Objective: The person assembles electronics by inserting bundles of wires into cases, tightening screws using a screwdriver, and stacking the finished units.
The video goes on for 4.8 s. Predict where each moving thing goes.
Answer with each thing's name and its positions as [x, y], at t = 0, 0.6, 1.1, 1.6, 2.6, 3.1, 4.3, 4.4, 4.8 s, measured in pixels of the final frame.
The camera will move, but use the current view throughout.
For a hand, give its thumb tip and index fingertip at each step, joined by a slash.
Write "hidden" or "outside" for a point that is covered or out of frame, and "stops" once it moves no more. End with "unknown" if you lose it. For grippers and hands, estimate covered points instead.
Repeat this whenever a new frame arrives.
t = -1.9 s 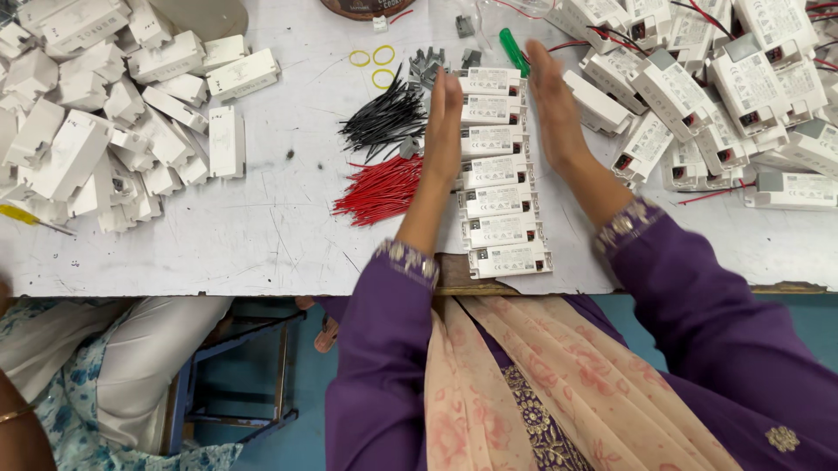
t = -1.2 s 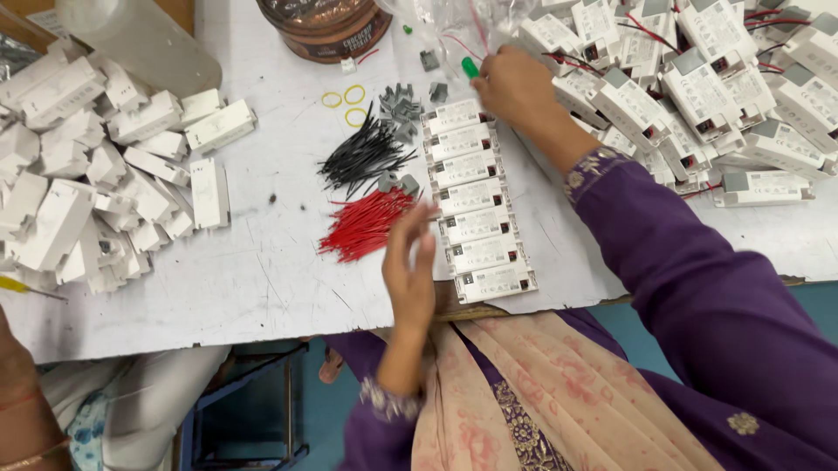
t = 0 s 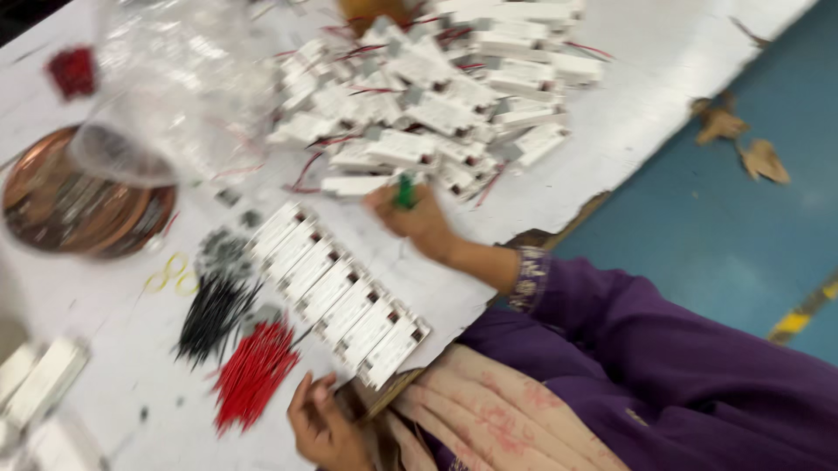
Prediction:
green-handled screwdriver: [405, 199] [366, 269] [408, 287] [400, 270] [439, 235] [432, 244] stops
white LED driver case: [278, 230] [278, 230] [278, 230] [278, 230] [278, 230] [278, 230] [278, 230] [278, 230] [271, 213]
white LED driver case: [295, 251] [295, 251] [295, 251] [295, 251] [295, 251] [295, 251] [295, 251] [295, 251] [283, 237]
few grey plastic clips: [263, 318] [263, 318] [263, 318] [263, 318] [226, 276] [226, 262] [200, 240] stops
left hand: [324, 393]/[312, 382] [362, 384]/[361, 355] [345, 388]/[337, 373] [323, 390]/[321, 397] [215, 285]/[210, 277] [244, 265]/[217, 267] [195, 224]/[157, 211] [204, 214]/[173, 198] [306, 252]/[259, 211]
right hand: [377, 205]/[371, 209] [349, 240]/[383, 282] [360, 362]/[350, 368] [362, 326]/[359, 333] [390, 269]/[385, 277] [386, 279]/[382, 288] stops

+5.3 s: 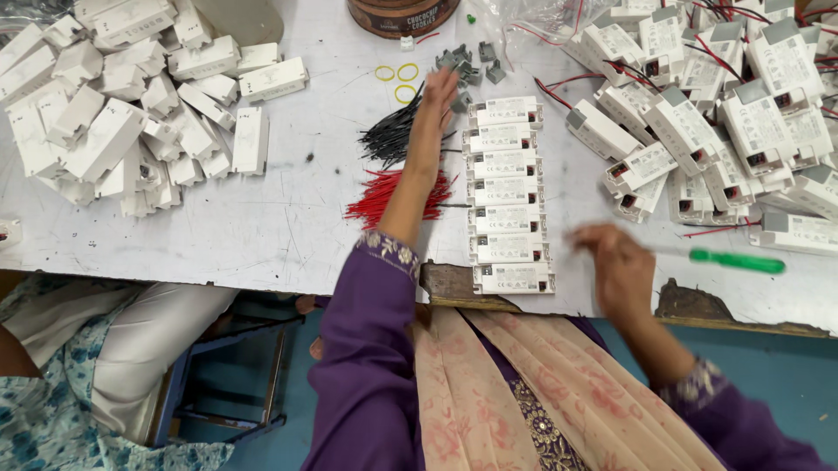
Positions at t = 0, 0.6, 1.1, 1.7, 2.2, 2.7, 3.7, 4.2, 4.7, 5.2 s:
green-handled screwdriver: [674, 253] [593, 149] [604, 137] [544, 81] [643, 207] [669, 253] [672, 275] [669, 277] stops
small bundle of black wires: [393, 131] [393, 131] [393, 131] [393, 131] [393, 131] [393, 131] [413, 125] [405, 130] [400, 128] [391, 129]
left hand: [434, 85]/[447, 68] [459, 118]/[456, 98] [479, 122]/[459, 100] [502, 290]/[514, 277] [300, 322]/[313, 268] [420, 303]/[395, 262] [416, 148]/[404, 116] [401, 141]/[398, 130] [393, 132]/[388, 124] [404, 110]/[403, 126]
right hand: [608, 241]/[580, 239] [546, 121]/[526, 114] [552, 106]/[536, 97] [484, 80]/[476, 78] [601, 188]/[585, 184] [597, 223]/[580, 209] [606, 249]/[586, 241] [603, 250]/[585, 242] stops

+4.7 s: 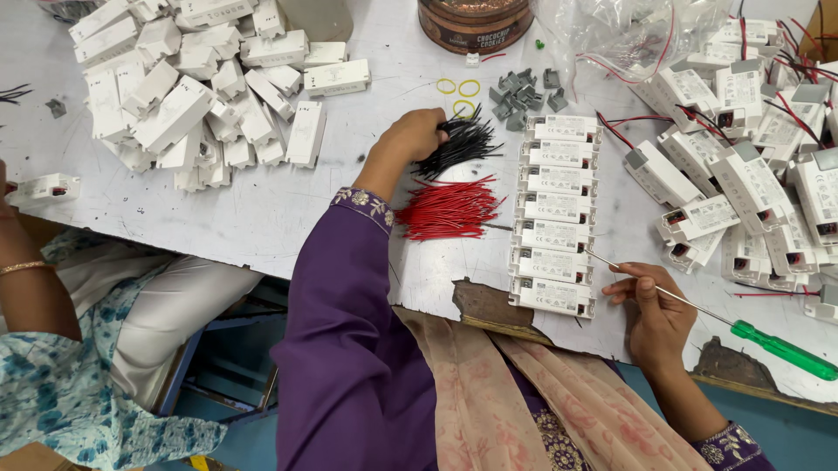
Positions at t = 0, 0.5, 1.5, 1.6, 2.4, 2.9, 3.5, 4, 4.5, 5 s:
green-handled screwdriver: [715, 315] [713, 313] [697, 268] [658, 241] [613, 229] [606, 225] [720, 292] [706, 278] [714, 298] [728, 306]
small bundle of black wires: [452, 132] [442, 133] [470, 111] [518, 145] [582, 217] [532, 194] [462, 237] [458, 232] [468, 232] [458, 234]
left hand: [444, 135]/[440, 127] [458, 116]/[453, 131] [475, 108]/[484, 133] [525, 148]/[531, 172] [605, 215]/[603, 203] [542, 200]/[551, 222] [484, 236]/[469, 235] [478, 230]/[460, 226] [479, 234]/[461, 226] [468, 234]/[460, 232]
right hand: [646, 279]/[626, 270] [644, 275]/[624, 267] [662, 221]/[637, 199] [630, 193]/[604, 170] [592, 192]/[568, 176] [575, 193]/[549, 183] [687, 260]/[665, 255] [672, 251]/[646, 242] [670, 264]/[645, 253] [667, 264]/[636, 254]

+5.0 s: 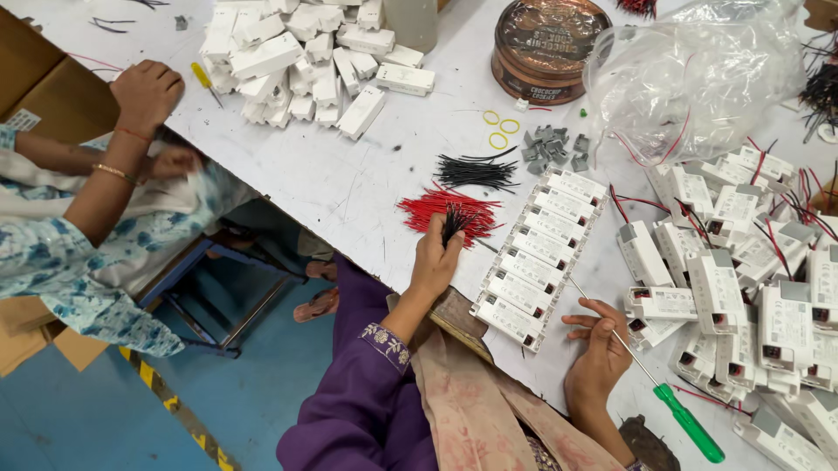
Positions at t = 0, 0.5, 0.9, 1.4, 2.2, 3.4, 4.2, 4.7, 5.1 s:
green-handled screwdriver: [647, 372] [647, 377] [655, 369] [641, 327] [605, 330] [586, 353] [572, 357] [567, 353] [604, 336]
small bundle of black wires: [452, 226] [454, 227] [462, 228] [474, 237] [477, 277] [487, 288] [493, 290] [494, 286] [487, 273]
left hand: [460, 232]/[455, 229] [462, 234]/[458, 232] [467, 235]/[471, 232] [479, 249]/[480, 246] [484, 289]/[482, 286] [489, 296]/[484, 289] [492, 297]/[492, 284] [494, 296]/[493, 283] [492, 281]/[486, 280]
right hand: [611, 318]/[590, 305] [608, 320]/[591, 306] [618, 324]/[601, 313] [585, 297]/[567, 291] [544, 302]/[531, 307] [524, 307]/[521, 307] [517, 306]/[518, 305] [522, 301]/[516, 302] [538, 298]/[526, 301]

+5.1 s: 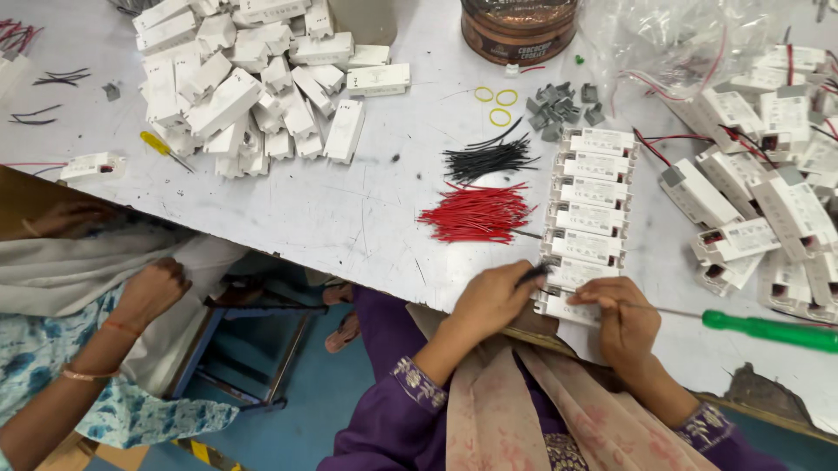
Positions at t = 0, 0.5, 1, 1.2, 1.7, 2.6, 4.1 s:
green-handled screwdriver: [694, 315] [696, 305] [684, 296] [682, 293] [689, 298] [678, 298] [683, 267]
small bundle of black wires: [532, 273] [493, 240] [498, 251] [514, 282] [496, 264] [475, 279] [500, 242]
left hand: [541, 282]/[532, 281] [497, 244]/[502, 254] [515, 259]/[505, 255] [530, 292]/[519, 279] [518, 278]/[510, 266] [493, 290]/[478, 281] [504, 245]/[497, 240]
right hand: [601, 290]/[587, 295] [607, 289]/[587, 293] [602, 283]/[585, 286] [600, 283]/[584, 286] [603, 287]/[585, 288] [603, 297]/[582, 298] [598, 260]/[579, 264]

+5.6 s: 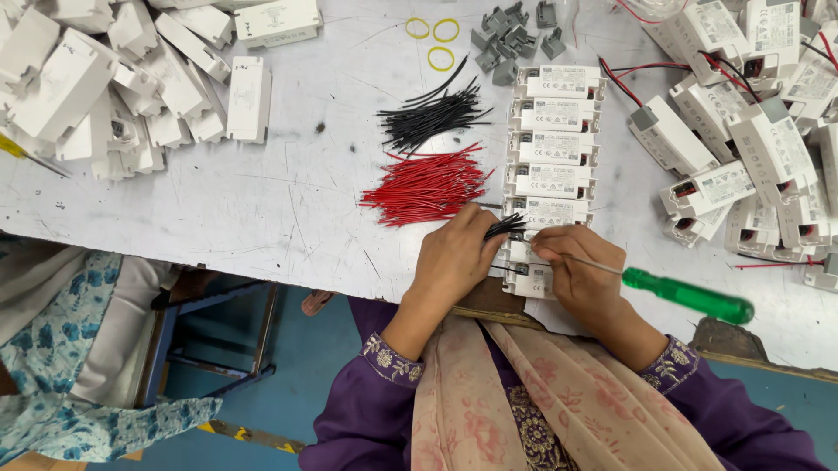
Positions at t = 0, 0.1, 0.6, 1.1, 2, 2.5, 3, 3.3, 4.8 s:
green-handled screwdriver: [626, 275] [624, 274] [643, 245] [665, 174] [632, 166] [631, 170] [626, 165] [624, 170] [630, 182]
small bundle of black wires: [503, 228] [503, 227] [486, 210] [472, 188] [469, 196] [474, 200] stops
single black wire: hidden hidden [497, 238] [482, 247] stops
left hand: [503, 237]/[492, 226] [504, 236]/[493, 226] [498, 220]/[493, 218] [487, 196]/[478, 185] [484, 204]/[475, 196] stops
right hand: [546, 242]/[539, 244] [542, 241]/[538, 243] [548, 235]/[544, 237] [560, 183]/[547, 189] [543, 181]/[535, 185] [540, 186]/[533, 186] [538, 187]/[533, 194] [535, 189]/[532, 195] [539, 191]/[532, 201]

